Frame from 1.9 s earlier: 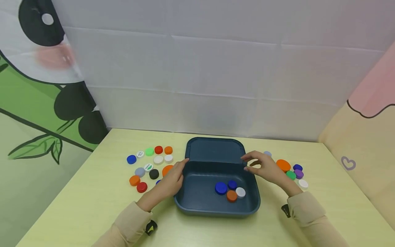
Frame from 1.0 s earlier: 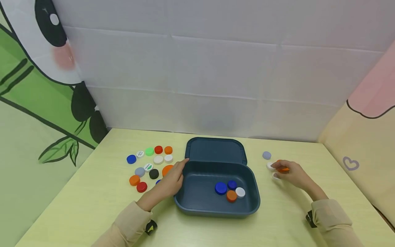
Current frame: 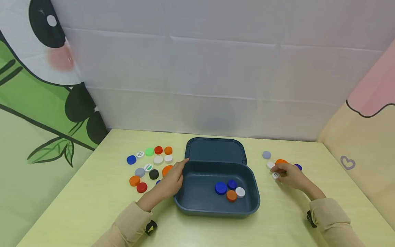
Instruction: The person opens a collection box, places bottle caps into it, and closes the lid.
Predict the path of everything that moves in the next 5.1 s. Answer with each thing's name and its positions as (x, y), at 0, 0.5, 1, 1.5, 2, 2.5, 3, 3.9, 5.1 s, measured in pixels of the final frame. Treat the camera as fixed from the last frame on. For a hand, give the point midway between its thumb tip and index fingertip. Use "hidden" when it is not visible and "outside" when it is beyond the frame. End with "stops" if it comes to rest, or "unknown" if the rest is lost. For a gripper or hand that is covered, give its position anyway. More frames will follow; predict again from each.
white bottle cap with printed top: (276, 176) (275, 175) (270, 167) (249, 167) (230, 181) (221, 197) (220, 200) stops
right hand: (268, 175) (267, 174) (261, 167) (242, 168) (223, 182) (213, 197) (212, 203) (221, 178) (257, 157)

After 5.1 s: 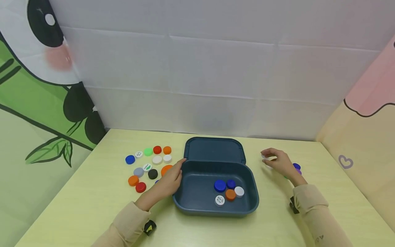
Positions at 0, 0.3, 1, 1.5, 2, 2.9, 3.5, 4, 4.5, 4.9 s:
white bottle cap: (269, 165) (269, 165) (269, 164) (268, 164) (264, 158) (231, 173) (227, 178) stops
right hand: (256, 156) (260, 159) (262, 164) (261, 163) (256, 158) (223, 174) (219, 178) (219, 179) (220, 175) (230, 162)

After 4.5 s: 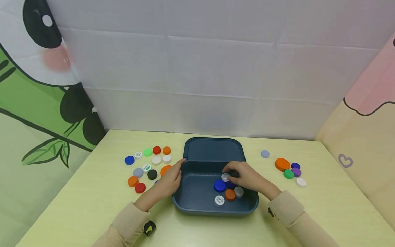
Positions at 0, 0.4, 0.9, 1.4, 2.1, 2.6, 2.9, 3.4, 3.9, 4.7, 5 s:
green bottle cap: (288, 174) (288, 174) (288, 174) (288, 174) (288, 174) (289, 174) (288, 175) (284, 169) (266, 163) (233, 180) (229, 184)
right hand: (219, 175) (229, 162) (254, 155) (276, 162) (280, 171) (280, 174) (280, 174) (276, 167) (258, 163) (225, 181) (221, 185)

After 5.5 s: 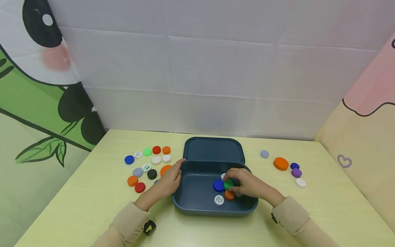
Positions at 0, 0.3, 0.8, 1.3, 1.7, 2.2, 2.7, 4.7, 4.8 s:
white bottle cap: (301, 183) (301, 183) (301, 183) (301, 183) (301, 183) (301, 183) (300, 182) (272, 170) (268, 170)
right hand: (220, 185) (221, 183) (228, 171) (250, 162) (271, 164) (288, 172) (290, 179) (264, 171) (259, 171)

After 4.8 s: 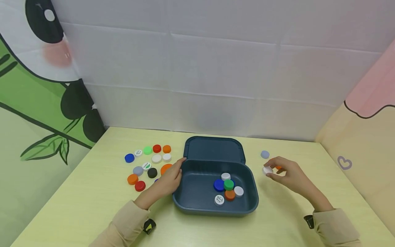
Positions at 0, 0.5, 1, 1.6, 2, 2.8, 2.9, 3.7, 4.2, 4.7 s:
white bottle cap: (268, 170) (242, 182) (232, 200) (231, 205) stops
right hand: (259, 171) (235, 184) (224, 200) (223, 206) (223, 206) (229, 184) (232, 180) (265, 158) (273, 158) (273, 160)

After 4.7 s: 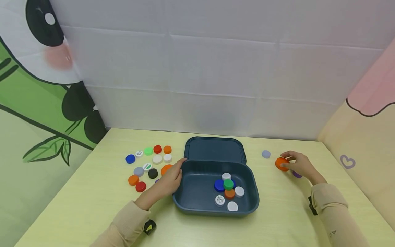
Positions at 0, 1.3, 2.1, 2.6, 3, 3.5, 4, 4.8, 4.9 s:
large orange bottle cap: (282, 164) (276, 160) (235, 174) (221, 190) (220, 196) (219, 198) stops
right hand: (274, 160) (268, 159) (228, 176) (214, 194) (212, 199) unknown

